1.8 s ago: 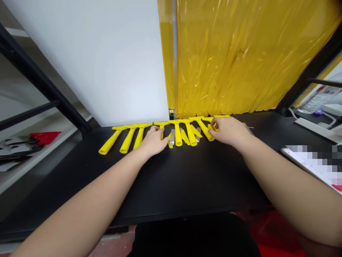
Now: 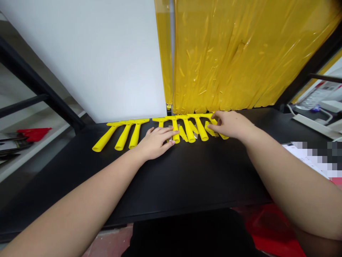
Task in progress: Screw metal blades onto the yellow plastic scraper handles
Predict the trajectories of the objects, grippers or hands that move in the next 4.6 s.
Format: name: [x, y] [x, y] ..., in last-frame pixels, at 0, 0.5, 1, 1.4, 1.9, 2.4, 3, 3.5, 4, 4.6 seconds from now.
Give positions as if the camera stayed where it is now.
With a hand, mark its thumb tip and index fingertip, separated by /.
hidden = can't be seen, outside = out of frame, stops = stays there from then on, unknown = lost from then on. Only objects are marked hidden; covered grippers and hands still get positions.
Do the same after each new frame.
left hand: [174, 141]/[179, 133] [174, 142]/[179, 133] [174, 142]/[179, 134] [174, 142]/[179, 134] [172, 142]/[175, 131] [175, 142]/[178, 131] [177, 142]/[179, 131] [157, 126]/[158, 122] [140, 129]/[137, 125] [139, 133]/[135, 127]
right hand: [208, 127]/[212, 121] [214, 131]/[219, 124] [221, 120]/[226, 119] [231, 124]/[234, 121] [228, 124]/[231, 123] [225, 124]/[231, 123] unknown

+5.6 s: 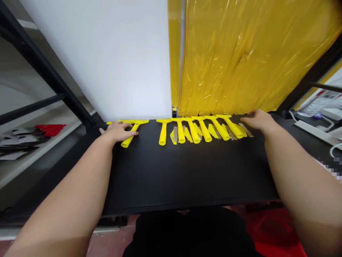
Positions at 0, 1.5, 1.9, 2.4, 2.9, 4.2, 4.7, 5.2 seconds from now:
yellow plastic scraper handle: [131, 133] [186, 160] [186, 160] [186, 160] [186, 160] [186, 159] [182, 161] [181, 158]
metal scraper blade: hidden [203, 160] [202, 161] [203, 161] [203, 161] [204, 161] [197, 162] [196, 165]
small red and black screwdriver: hidden [196, 136] [197, 137] [197, 139] [198, 138] [198, 139] [201, 140] [199, 146]
left hand: [138, 132]/[132, 129] [177, 166]/[191, 160] [177, 165]/[191, 162] [177, 164]/[191, 162] [178, 165]/[192, 161] [178, 165]/[192, 157] [177, 165]/[186, 164] [181, 164]/[179, 164]
right hand: [240, 118]/[247, 118] [196, 135]/[198, 127] [197, 129]/[205, 129] [197, 121]/[201, 129] [198, 121]/[201, 129] [202, 120]/[203, 127] [213, 109]/[209, 124] [201, 132]/[202, 138]

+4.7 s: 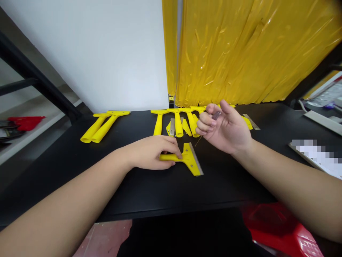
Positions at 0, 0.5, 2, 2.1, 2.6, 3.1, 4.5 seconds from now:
metal scraper blade: [197, 159] [196, 163] [200, 169] [201, 169] [201, 165] stops
small red and black screwdriver: [203, 134] [200, 142] hidden hidden hidden [198, 148] [205, 143]
left hand: [174, 163]/[183, 161] [178, 162]/[176, 162] [179, 162]/[180, 162] [180, 162]/[178, 162] [181, 160]/[184, 161] stops
right hand: [219, 94]/[213, 114] [203, 124]/[204, 132] [206, 162]/[199, 167] [206, 158]/[199, 168] [198, 138]/[199, 145] [195, 148]/[204, 140] [203, 125]/[198, 143]

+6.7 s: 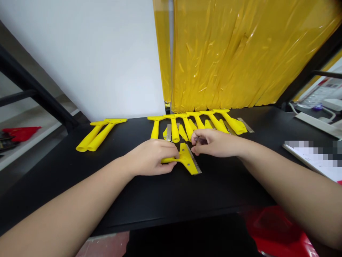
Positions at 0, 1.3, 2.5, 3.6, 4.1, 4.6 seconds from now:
metal scraper blade: [194, 160] [193, 162] [195, 166] stops
small red and black screwdriver: [199, 142] [195, 145] [190, 151] [192, 148] [189, 152] [191, 152]
right hand: [190, 153]/[194, 147] [192, 139]/[192, 144] [193, 144]/[189, 139] [194, 132]/[194, 146] [193, 134]/[191, 144] [195, 129]/[196, 148]

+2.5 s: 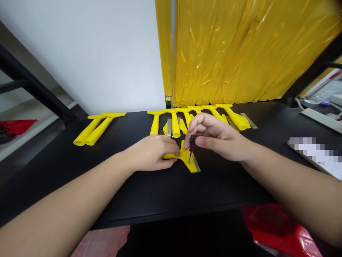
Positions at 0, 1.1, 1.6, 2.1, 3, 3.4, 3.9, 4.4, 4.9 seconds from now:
yellow plastic scraper handle: [179, 156] [179, 156] [178, 157] [179, 156] [174, 142] [177, 152] [177, 150] [179, 152] [182, 153]
small red and black screwdriver: [192, 146] [194, 144] [191, 147] [193, 148] [200, 138] [198, 143] stops
left hand: [175, 158]/[177, 161] [175, 159]/[179, 161] [175, 159]/[179, 160] [175, 158]/[179, 160] [172, 148]/[171, 140] [176, 156]/[180, 152] [176, 155]/[183, 149] [179, 157]/[183, 154] [180, 155]/[188, 155]
right hand: [195, 140]/[191, 134] [198, 127]/[196, 142] [195, 129]/[193, 140] [198, 123]/[198, 143] [188, 147]/[187, 138] [193, 152]/[189, 150] [193, 151]/[188, 150] [194, 151]/[190, 150] [195, 151]/[192, 150]

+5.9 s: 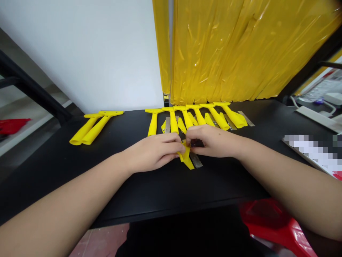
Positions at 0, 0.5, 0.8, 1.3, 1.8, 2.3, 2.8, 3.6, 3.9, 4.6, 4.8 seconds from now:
yellow plastic scraper handle: [182, 151] [180, 150] [161, 130] [198, 121] [220, 153] [166, 165] [199, 169] [229, 160] [229, 160] [168, 160] [134, 143]
metal scraper blade: [196, 160] [196, 160] [196, 160] [196, 160] [190, 154] hidden hidden [141, 119] [144, 126] stops
yellow plastic clamp plate: [188, 162] [188, 162] [188, 162] [188, 162] [182, 156] hidden hidden hidden [144, 122] [139, 124] [139, 124]
small red and black screwdriver: [196, 143] [196, 143] [208, 125] [235, 120] hidden hidden hidden hidden hidden hidden [207, 176]
left hand: [177, 154]/[182, 157] [176, 150]/[183, 150] [167, 128]/[165, 117] [174, 144]/[161, 139] [189, 168]/[192, 139] [152, 170]/[155, 150] [139, 148]/[141, 136] [137, 108]/[142, 111] [131, 106]/[141, 111] [172, 165]/[174, 155] [139, 134]/[139, 136]
right hand: [193, 149]/[191, 149] [191, 147]/[186, 147] [189, 131]/[192, 124] [216, 138]/[207, 127] [237, 158]/[228, 152] [180, 170]/[172, 161] [218, 181]/[209, 168] [244, 174]/[238, 163] [244, 174]/[237, 163] [182, 188]/[182, 176] [192, 177]/[192, 167]

